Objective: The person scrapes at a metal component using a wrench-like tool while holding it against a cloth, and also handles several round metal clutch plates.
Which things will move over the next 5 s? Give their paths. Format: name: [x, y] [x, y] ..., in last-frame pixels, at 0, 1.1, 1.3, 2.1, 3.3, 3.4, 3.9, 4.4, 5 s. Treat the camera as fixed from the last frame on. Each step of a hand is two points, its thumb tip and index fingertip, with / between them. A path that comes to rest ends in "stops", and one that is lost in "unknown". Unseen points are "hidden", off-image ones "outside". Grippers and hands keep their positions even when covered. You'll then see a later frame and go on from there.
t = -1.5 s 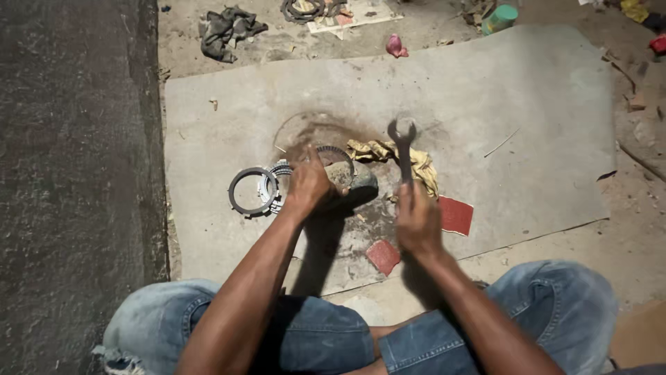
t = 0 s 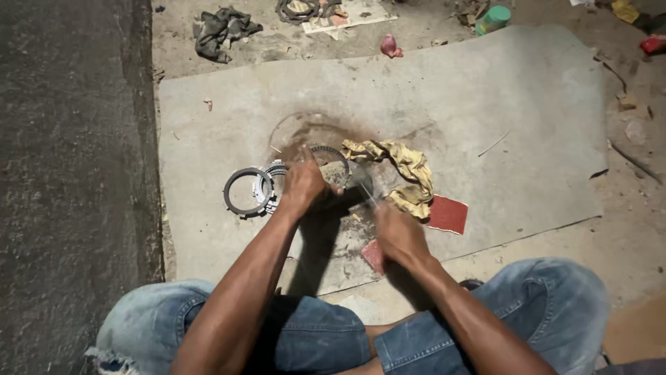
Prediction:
open-ended metal wrench: [371, 197] [368, 194] [390, 171] [372, 196] [384, 179] [407, 158] [412, 172] [371, 198] [413, 164]
left hand: [334, 178]/[300, 140] [320, 171]/[299, 140] [332, 183]/[297, 144] [317, 172]/[303, 144] [326, 179]/[300, 141] [320, 171]/[303, 144] [316, 173]/[300, 145] [329, 180]/[301, 143] [321, 173]/[302, 144]
right hand: [376, 205]/[381, 215] [375, 208]/[381, 222] [391, 194]/[388, 201] [379, 209]/[386, 220] [390, 192]/[389, 195] [409, 188]/[405, 179] [403, 195]/[394, 198] [376, 212]/[380, 214] [409, 189]/[399, 192]

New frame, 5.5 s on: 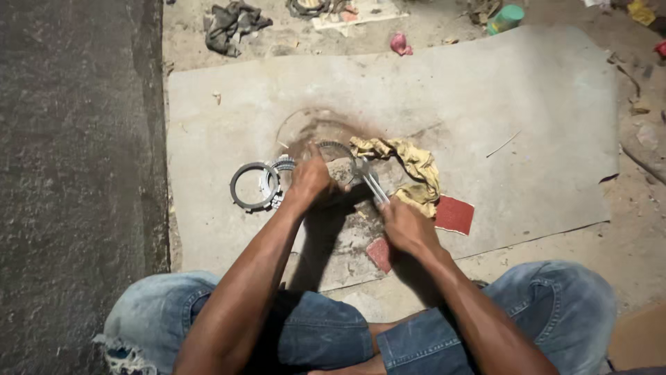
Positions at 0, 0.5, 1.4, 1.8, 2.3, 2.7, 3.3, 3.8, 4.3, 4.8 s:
open-ended metal wrench: [376, 189] [402, 173] [421, 167] [412, 174] [378, 193] [379, 187] [375, 188] [381, 182] [399, 171] [378, 190]
left hand: [327, 175]/[305, 142] [348, 192]/[306, 141] [351, 191]/[308, 140] [350, 188]/[308, 143] [349, 182]/[306, 140] [341, 183]/[304, 140] [349, 186]/[303, 139] [341, 177]/[301, 140] stops
right hand: [383, 204]/[390, 215] [406, 187]/[401, 188] [414, 188]/[406, 194] [407, 190]/[400, 197] [384, 209]/[390, 212] [387, 197]/[390, 212] [382, 201]/[386, 214] [388, 195]/[390, 210] [400, 187]/[398, 198] [387, 204]/[390, 212]

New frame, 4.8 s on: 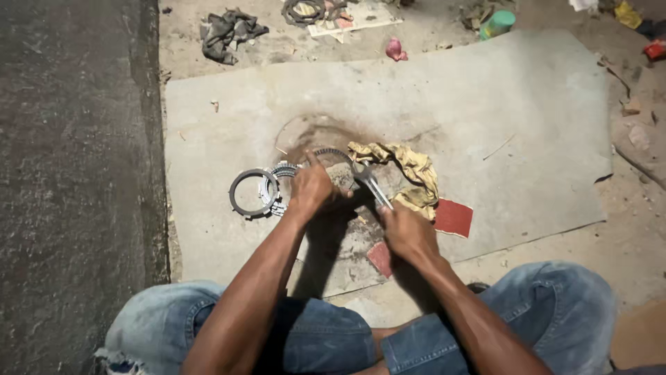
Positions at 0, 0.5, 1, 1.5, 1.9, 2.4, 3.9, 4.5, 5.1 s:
open-ended metal wrench: [378, 195] [395, 169] [375, 195] [389, 183] [393, 178] [374, 201] [379, 200] [410, 169] [371, 206]
left hand: [342, 183]/[299, 145] [347, 191]/[302, 150] [351, 192]/[310, 148] [348, 193]/[300, 149] [337, 185]/[303, 150] [336, 191]/[303, 148] [339, 191]/[307, 171] [329, 190]/[312, 180] [337, 178]/[304, 155]
right hand: [387, 209]/[390, 217] [400, 190]/[396, 197] [379, 207]/[383, 213] [392, 196]/[394, 207] [398, 193]/[396, 206] [383, 212]/[390, 221] [387, 215]/[390, 224] [412, 195]/[403, 202] [378, 218]/[383, 224]

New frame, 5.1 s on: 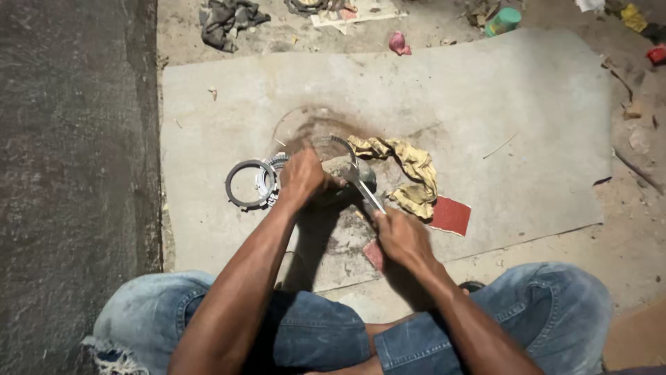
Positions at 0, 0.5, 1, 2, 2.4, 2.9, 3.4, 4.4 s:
open-ended metal wrench: [370, 198] [396, 178] [414, 171] [383, 182] [395, 171] [381, 191] [381, 187] [373, 191]
left hand: [337, 170]/[305, 145] [322, 161]/[314, 155] [330, 172]/[301, 146] [339, 181]/[299, 150] [321, 169]/[308, 165] [324, 167]/[299, 138] [329, 173]/[298, 137] [322, 158]/[300, 135]
right hand: [377, 210]/[382, 217] [400, 194]/[396, 200] [411, 193]/[402, 198] [393, 194]/[391, 207] [400, 190]/[392, 195] [387, 198]/[382, 204] [389, 194]/[386, 204] [377, 205]/[383, 217]

